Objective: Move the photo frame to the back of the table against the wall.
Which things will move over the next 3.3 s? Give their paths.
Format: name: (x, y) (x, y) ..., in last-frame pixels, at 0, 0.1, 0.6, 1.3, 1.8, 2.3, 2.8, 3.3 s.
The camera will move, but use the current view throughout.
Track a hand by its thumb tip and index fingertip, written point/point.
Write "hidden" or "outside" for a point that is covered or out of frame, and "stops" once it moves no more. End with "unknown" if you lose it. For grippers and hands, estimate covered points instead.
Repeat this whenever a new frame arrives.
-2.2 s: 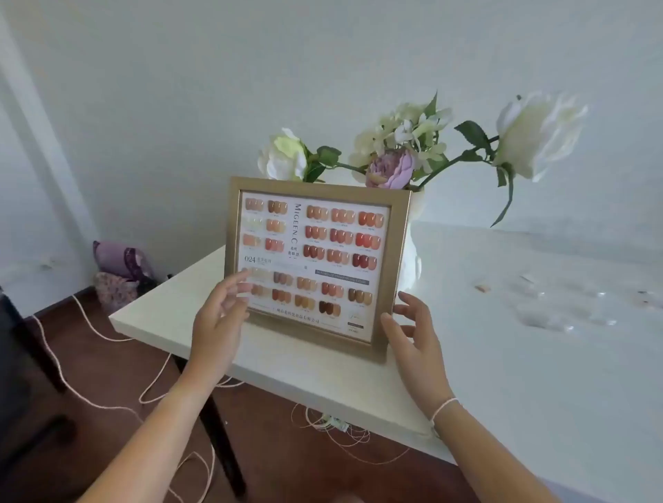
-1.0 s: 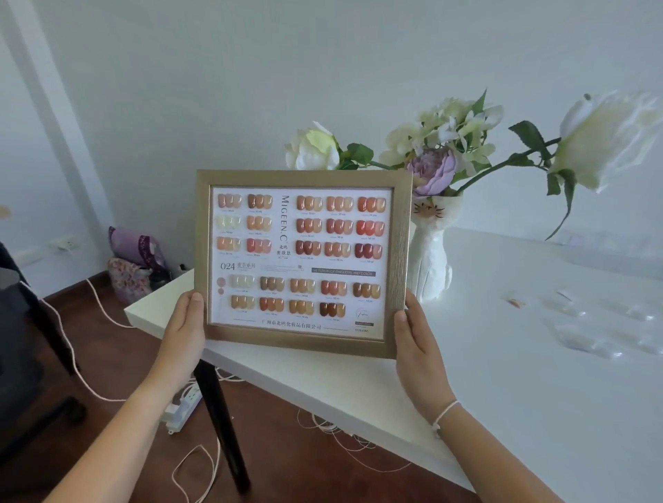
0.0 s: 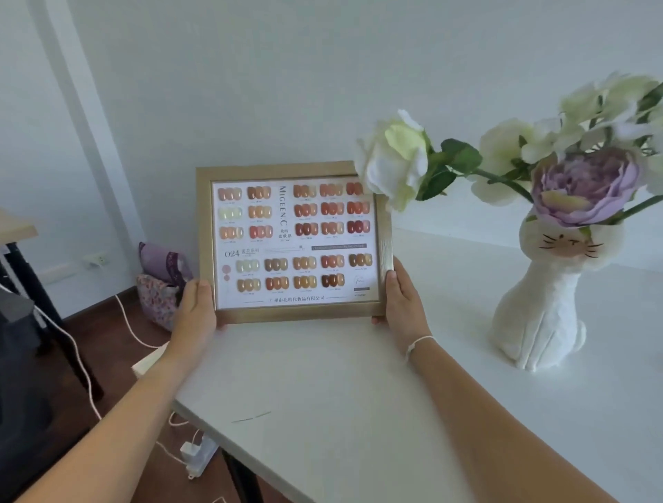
gold photo frame with nail color chart: (294, 244) (309, 235) (363, 210) (384, 207) (386, 210) (386, 210) (390, 218) (390, 218)
left hand: (201, 279)/(219, 280) (223, 269)/(239, 279) (293, 234)/(299, 241) (317, 227)/(325, 233) (318, 229)/(326, 237) (317, 231)/(326, 235) (309, 241)/(308, 230) (333, 299)/(333, 282)
right hand: (388, 270)/(378, 249) (398, 262)/(387, 243) (440, 239)/(433, 225) (456, 236)/(456, 223) (458, 245)/(452, 232) (458, 241)/(461, 228) (438, 248)/(448, 231) (444, 320)/(446, 288)

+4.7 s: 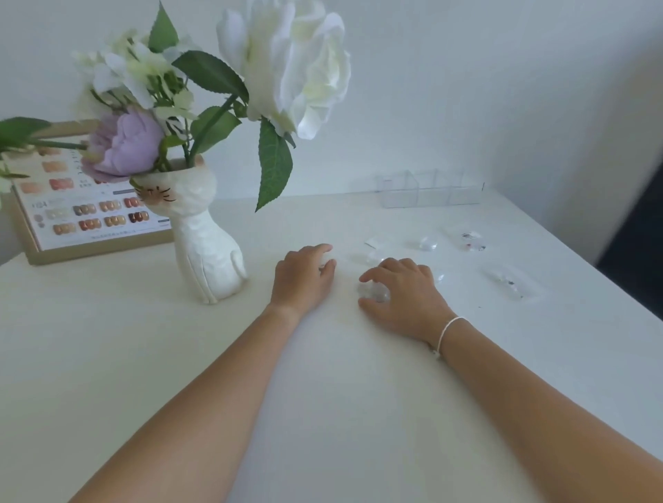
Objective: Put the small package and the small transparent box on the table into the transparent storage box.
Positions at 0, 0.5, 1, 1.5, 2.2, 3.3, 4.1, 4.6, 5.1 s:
small clear packet with orange charm: (324, 260) (327, 260) (319, 255) (370, 203) (397, 186) (393, 200) stops
small clear packet with silver charms: hidden hidden (386, 249) (421, 185) (422, 188) (418, 179) (401, 199) stops
small clear packet with pale beads: (373, 244) (373, 244) (373, 244) (373, 244) (373, 244) (375, 243) (378, 232) (380, 219) (401, 178)
left hand: (330, 259)/(329, 245) (320, 260)/(326, 243) (314, 247)/(328, 242) (364, 196)/(369, 187) (389, 173)/(393, 180) (384, 235)/(388, 230) (378, 219)/(379, 221) (376, 205)/(377, 207) (393, 166)/(399, 168)
right hand: (360, 296)/(358, 277) (358, 292)/(351, 264) (391, 227)/(384, 218) (434, 164)/(428, 161) (437, 167)/(428, 165) (433, 161)/(422, 158) (418, 173)/(404, 173) (418, 235)/(412, 226) (423, 243)/(415, 236)

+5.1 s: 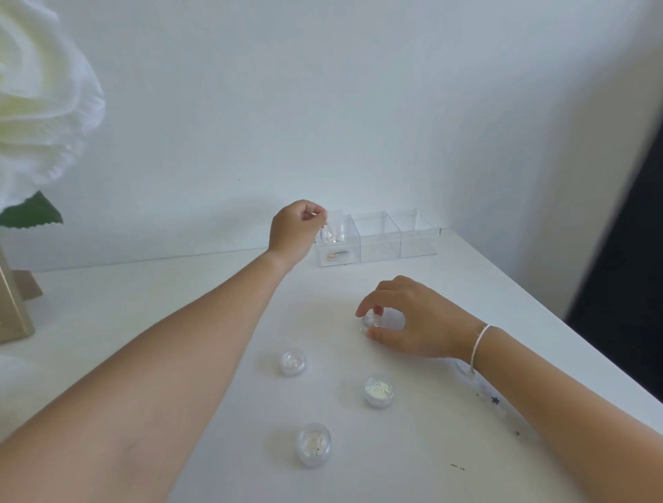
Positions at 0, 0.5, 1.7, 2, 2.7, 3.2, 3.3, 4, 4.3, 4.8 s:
small clear packet with pale beads: (330, 231) (333, 247) (333, 255) (333, 255) hidden hidden hidden hidden hidden hidden
small clear round jar of glittery gems: (372, 323) (367, 321) (367, 306) (381, 289) (402, 267) (398, 270) (397, 271) (397, 273) (399, 271) (399, 250)
small clear round jar of white beads: (293, 362) (293, 362) (294, 359) (316, 297) hidden hidden hidden hidden (367, 241) (367, 241)
left hand: (321, 215)/(328, 217) (321, 228)/(328, 234) (297, 372)/(304, 356) (324, 302)/(326, 295) (371, 230)/(371, 226) (365, 237)/(361, 231) (367, 239)/(360, 232) (360, 226)/(354, 227) (354, 214)/(361, 212) (331, 242)/(325, 224)
right hand: (363, 328)/(352, 316) (359, 325)/(349, 313) (363, 310)/(358, 299) (375, 292)/(378, 287) (397, 268)/(398, 267) (392, 273)/(392, 267) (392, 274)/(392, 268) (394, 275)/(392, 268) (393, 275)/(393, 269) (393, 253)/(395, 251)

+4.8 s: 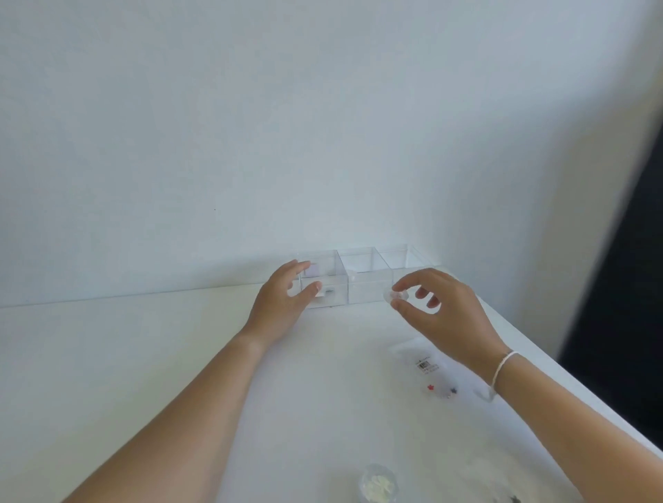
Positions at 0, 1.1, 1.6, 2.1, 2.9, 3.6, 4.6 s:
small clear round jar of glittery gems: (396, 296) (364, 274) hidden hidden hidden hidden hidden
small clear round jar of cream beads: (378, 485) (378, 485) (378, 485) (376, 491) (386, 416) (418, 310) (420, 307)
small clear round jar of white charms: outside outside outside outside (287, 471) (361, 262) (357, 289)
left hand: (317, 282)/(311, 260) (315, 279)/(310, 261) (297, 316)/(290, 289) outside (301, 482)/(308, 478) (362, 259)/(360, 257) (362, 288)/(350, 275)
right hand: (389, 299)/(391, 297) (369, 258)/(366, 263) (371, 387)/(360, 383) outside/(346, 485) (372, 430)/(372, 410) (409, 308)/(416, 308) (409, 305)/(418, 306)

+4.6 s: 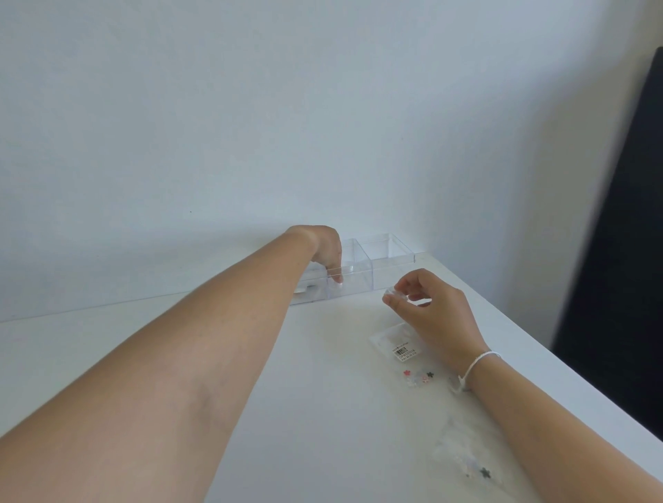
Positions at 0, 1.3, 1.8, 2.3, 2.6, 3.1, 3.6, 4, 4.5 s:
small clear round jar of cream beads: (396, 295) (347, 258) (348, 277) (348, 280) (348, 280) hidden hidden hidden hidden
clear charm packet with barcode label: (405, 354) (405, 354) (405, 354) (405, 354) (405, 354) (405, 354) (405, 354) (396, 350) (388, 346)
clear packet with dark star charms: (477, 464) (477, 464) (477, 464) (477, 464) (477, 464) (477, 464) (493, 459) (480, 441) (444, 345)
left hand: (343, 280)/(333, 268) (298, 275)/(290, 257) (297, 276)/(289, 257) (299, 275)/(290, 256) (297, 275)/(285, 253) (375, 326)/(365, 304) (386, 341)/(377, 331) (379, 335)/(377, 321) (371, 331)/(371, 318)
right hand: (386, 293)/(395, 294) (345, 259)/(348, 253) (345, 279)/(357, 269) (342, 268)/(357, 270) (366, 269)/(370, 270) (429, 445)/(402, 397) (450, 455)/(428, 424) (446, 424)/(429, 411) (425, 327)/(429, 324)

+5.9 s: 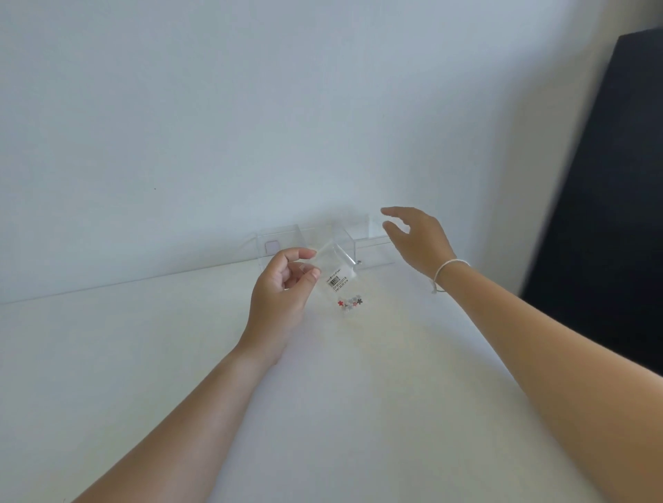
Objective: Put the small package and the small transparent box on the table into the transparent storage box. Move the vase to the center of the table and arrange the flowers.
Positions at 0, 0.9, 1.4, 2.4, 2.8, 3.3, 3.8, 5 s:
white cat vase with flowers: hidden hidden hidden outside outside outside outside (82, 282)
clear charm packet with barcode label: (338, 279) (355, 200) (360, 236) (367, 250) stops
left hand: (316, 268)/(317, 255) (335, 186)/(338, 173) (341, 216)/(349, 209) (248, 386)/(271, 357) unknown
right hand: (388, 222)/(381, 209) (400, 291)/(403, 266) (395, 288)/(398, 265) (377, 312)/(381, 280) outside/(157, 449) unknown

